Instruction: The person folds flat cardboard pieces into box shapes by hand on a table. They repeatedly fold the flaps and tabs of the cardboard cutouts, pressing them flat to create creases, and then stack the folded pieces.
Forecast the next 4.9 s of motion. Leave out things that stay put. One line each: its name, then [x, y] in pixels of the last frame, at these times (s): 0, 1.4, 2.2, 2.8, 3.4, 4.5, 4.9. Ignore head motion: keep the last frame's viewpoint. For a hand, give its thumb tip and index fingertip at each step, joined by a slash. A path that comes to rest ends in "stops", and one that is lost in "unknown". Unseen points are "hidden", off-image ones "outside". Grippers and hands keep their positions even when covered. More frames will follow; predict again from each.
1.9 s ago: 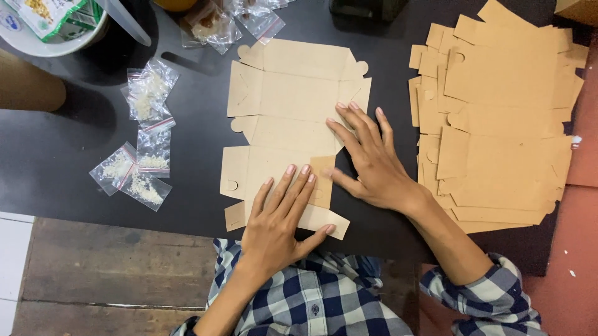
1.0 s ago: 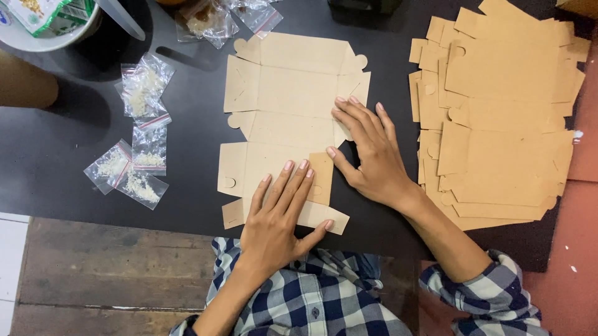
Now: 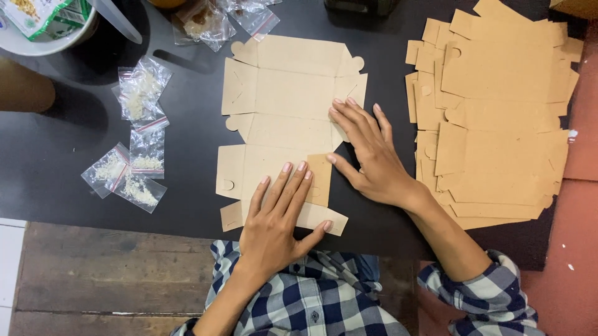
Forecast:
die-cut cardboard box blank: [288, 133] [288, 134] [284, 139] [299, 146] [319, 150] stops
left hand: [330, 223]/[312, 174] [330, 221]/[311, 174] [265, 193]/[226, 160] [277, 209]/[251, 170] [274, 178]/[265, 172] [286, 182]/[283, 137] [284, 178]/[284, 137]
right hand: [328, 156]/[328, 112] [316, 177]/[325, 114] [323, 162]/[323, 119] [267, 175]/[253, 143] [293, 188]/[277, 151] stops

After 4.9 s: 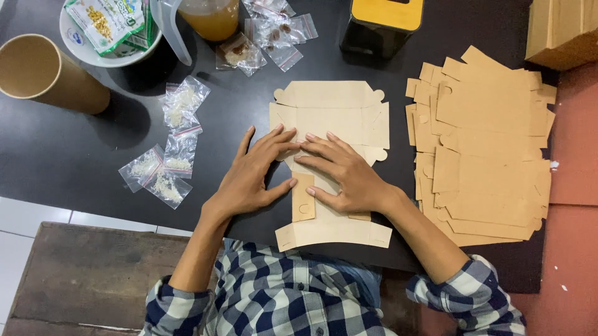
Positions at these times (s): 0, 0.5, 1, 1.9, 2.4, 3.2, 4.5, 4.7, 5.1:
left hand: [299, 183]/[302, 147] [304, 224]/[304, 146] [297, 179]/[303, 146] [307, 224]/[304, 148] [308, 204]/[302, 147] [305, 224]/[304, 148] [305, 197]/[302, 146] [301, 183]/[303, 147] [305, 194]/[302, 150]
right hand: [307, 191]/[296, 162] [308, 189]/[296, 161] [307, 190]/[296, 162] [308, 189]/[296, 162] [308, 189]/[296, 162] [308, 188]/[296, 161] [306, 188]/[295, 162] [307, 188]/[296, 162] [315, 183]/[305, 171]

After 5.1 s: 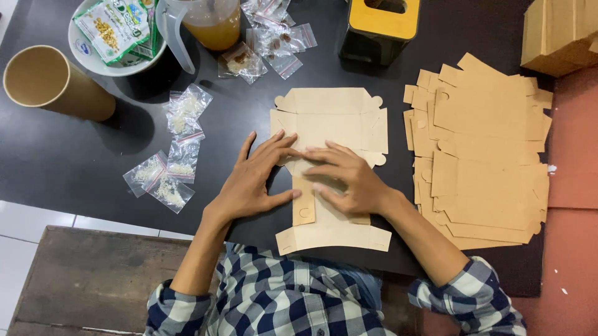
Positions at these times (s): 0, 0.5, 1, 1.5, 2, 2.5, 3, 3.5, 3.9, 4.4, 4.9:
die-cut cardboard box blank: [330, 166] [331, 168] [333, 172] [313, 171] [302, 197] [304, 199] [308, 196] [308, 192] [309, 188] stops
left hand: [305, 197]/[302, 154] [300, 215]/[306, 177] [287, 191]/[284, 183] [259, 152]/[260, 151] [247, 195]/[243, 187] [262, 173]/[259, 164] [272, 166]/[273, 142] [313, 140]/[298, 139] [342, 136]/[314, 131] [348, 148]/[345, 103] [350, 148]/[348, 96]
right hand: [314, 187]/[305, 175] [372, 169]/[363, 184] [386, 158]/[385, 170] [372, 161]/[355, 144] [358, 188]/[341, 166] [348, 158]/[347, 144] [356, 151]/[362, 138] [351, 146]/[353, 142] [346, 162]/[351, 139] [342, 170]/[348, 115] [350, 153]/[347, 120]

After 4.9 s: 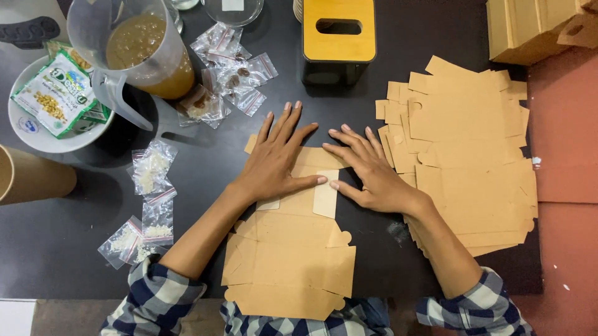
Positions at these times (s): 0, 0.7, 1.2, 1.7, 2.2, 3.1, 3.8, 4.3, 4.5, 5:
right hand: [330, 185]/[321, 150] [333, 167]/[324, 145] [322, 217]/[323, 143] [327, 200]/[324, 143] [329, 194]/[324, 143] [332, 176]/[326, 149] [324, 209]/[323, 145] [331, 182]/[325, 143] [333, 173]/[325, 142] [326, 209]/[322, 143]

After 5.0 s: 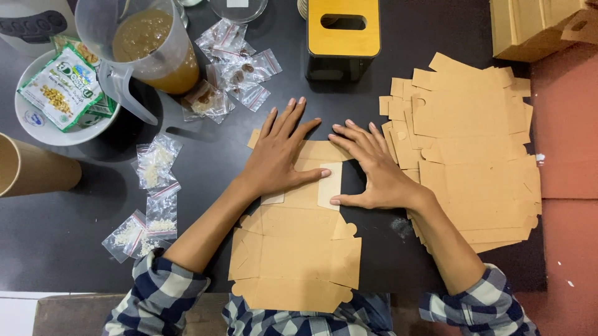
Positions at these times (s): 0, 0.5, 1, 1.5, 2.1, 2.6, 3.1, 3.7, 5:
die-cut cardboard box blank: [297, 220] [297, 220] [291, 225] [303, 218] [319, 196] [321, 202] stops
left hand: [332, 175]/[321, 122] [331, 172]/[321, 121] [253, 116]/[288, 92] [255, 112]/[291, 96] [287, 149]/[290, 122] [284, 143]/[290, 111] [288, 167]/[290, 110] [285, 147]/[289, 105] [287, 149]/[287, 99]
right hand: [329, 204]/[325, 138] [336, 173]/[330, 135] [312, 182]/[272, 173] [317, 164]/[284, 165] [320, 150]/[309, 136] [298, 180]/[290, 152] stops

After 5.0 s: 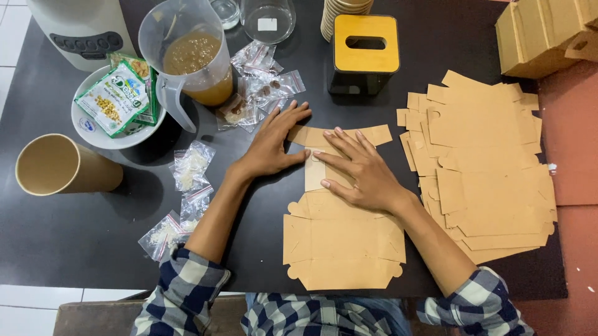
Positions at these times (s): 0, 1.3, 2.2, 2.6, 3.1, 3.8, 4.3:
left hand: [311, 156]/[312, 111] [308, 152]/[314, 113] [310, 186]/[318, 120] [311, 174]/[317, 120] [310, 162]/[316, 121] [314, 186]/[317, 120] [311, 153]/[314, 125]
right hand: [322, 184]/[314, 157] [321, 183]/[314, 157] [321, 183]/[314, 157] [322, 183]/[315, 157] [322, 182]/[315, 157] [327, 177]/[320, 154] [365, 167]/[344, 149]

